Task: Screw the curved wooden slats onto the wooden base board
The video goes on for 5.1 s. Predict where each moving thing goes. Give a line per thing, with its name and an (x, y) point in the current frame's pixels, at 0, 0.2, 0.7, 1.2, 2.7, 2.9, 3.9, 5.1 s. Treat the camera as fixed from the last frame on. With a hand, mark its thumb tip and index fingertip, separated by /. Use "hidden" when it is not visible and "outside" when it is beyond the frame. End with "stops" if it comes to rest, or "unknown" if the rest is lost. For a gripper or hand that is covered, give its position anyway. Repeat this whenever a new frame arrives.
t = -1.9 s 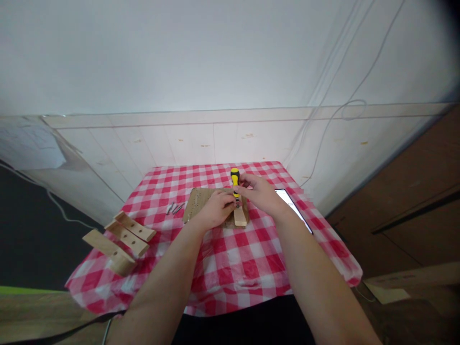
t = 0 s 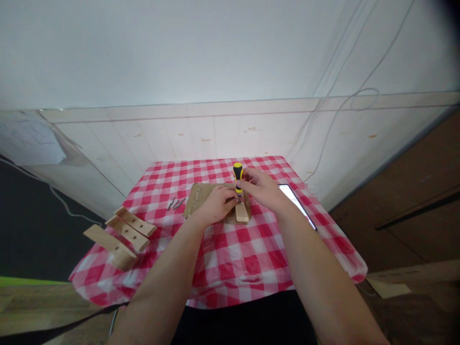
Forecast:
yellow and black screwdriver: (238, 177) (243, 179) (244, 178) (243, 178) (247, 180) (247, 182) (237, 178) (240, 179)

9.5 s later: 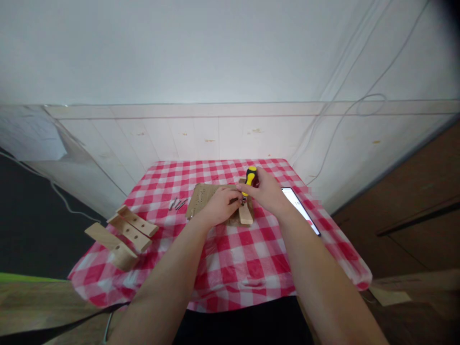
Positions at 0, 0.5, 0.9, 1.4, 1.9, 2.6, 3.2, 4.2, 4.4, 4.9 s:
yellow and black screwdriver: (249, 180) (249, 181) (249, 181) (250, 181) (249, 181) (264, 172) (260, 170) (249, 173) (254, 167) (151, 205)
left hand: (241, 202)/(244, 206) (241, 202)/(243, 206) (242, 202)/(244, 206) (242, 202)/(243, 207) (242, 202)/(244, 206) (229, 199)/(242, 202) (220, 188)/(228, 190) (207, 178)/(212, 183) (202, 171)/(210, 173) (29, 262)/(93, 241)
right hand: (238, 186)/(247, 182) (238, 185)/(248, 183) (238, 185)/(248, 183) (237, 185)/(248, 184) (241, 185)/(252, 185) (254, 168)/(260, 175) (256, 165)/(250, 171) (247, 177)/(246, 163) (254, 175)/(254, 161) (139, 217)/(142, 200)

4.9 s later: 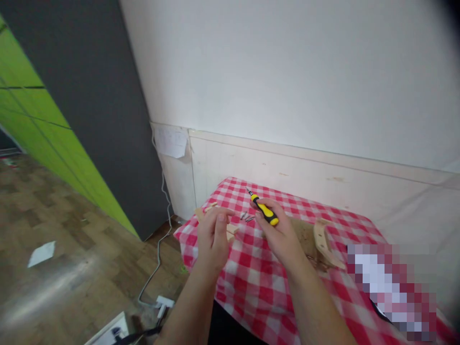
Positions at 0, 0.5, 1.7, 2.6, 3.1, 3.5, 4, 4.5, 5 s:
yellow and black screwdriver: (264, 209) (213, 229) (379, 200) (356, 215) (335, 214) stops
curved wooden slat: (203, 216) (204, 228) (309, 207) (303, 231) (304, 226) (307, 233) (307, 234) (309, 234) (312, 233)
left hand: (220, 214)/(235, 216) (190, 219)/(188, 210) (303, 202)/(302, 201) (306, 252)/(309, 244) (321, 247)/(310, 234) (325, 259)/(314, 239) (314, 253)/(310, 238) stops
right hand: (256, 213)/(256, 203) (205, 235)/(205, 222) (358, 200)/(361, 191) (347, 211)/(350, 207) (328, 213)/(329, 206) stops

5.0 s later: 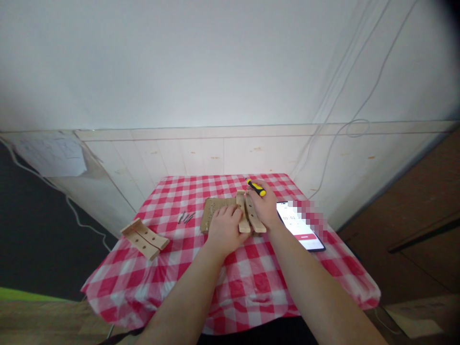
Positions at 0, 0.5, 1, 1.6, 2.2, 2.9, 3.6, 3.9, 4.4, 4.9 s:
yellow and black screwdriver: (256, 188) (256, 188) (256, 188) (256, 186) (240, 202) (240, 207) (257, 188) (259, 186) stops
small metal screw: hidden hidden hidden hidden hidden hidden hidden (215, 199) (233, 189) (241, 200)
left hand: (249, 229)/(244, 217) (249, 229)/(244, 216) (249, 230)/(243, 214) (222, 218)/(228, 211) (190, 217)/(196, 215) (192, 216)/(194, 218) (193, 210)/(195, 211) (214, 200)/(217, 202) (233, 192)/(235, 192) (241, 201)/(243, 202)
right hand: (251, 190)/(251, 182) (251, 190)/(251, 181) (250, 190)/(251, 182) (250, 188)/(250, 181) (248, 207)/(238, 198) (237, 211)/(232, 204) (258, 184)/(253, 190) (260, 180)/(258, 189) (262, 178)/(259, 183) (256, 182)/(255, 181)

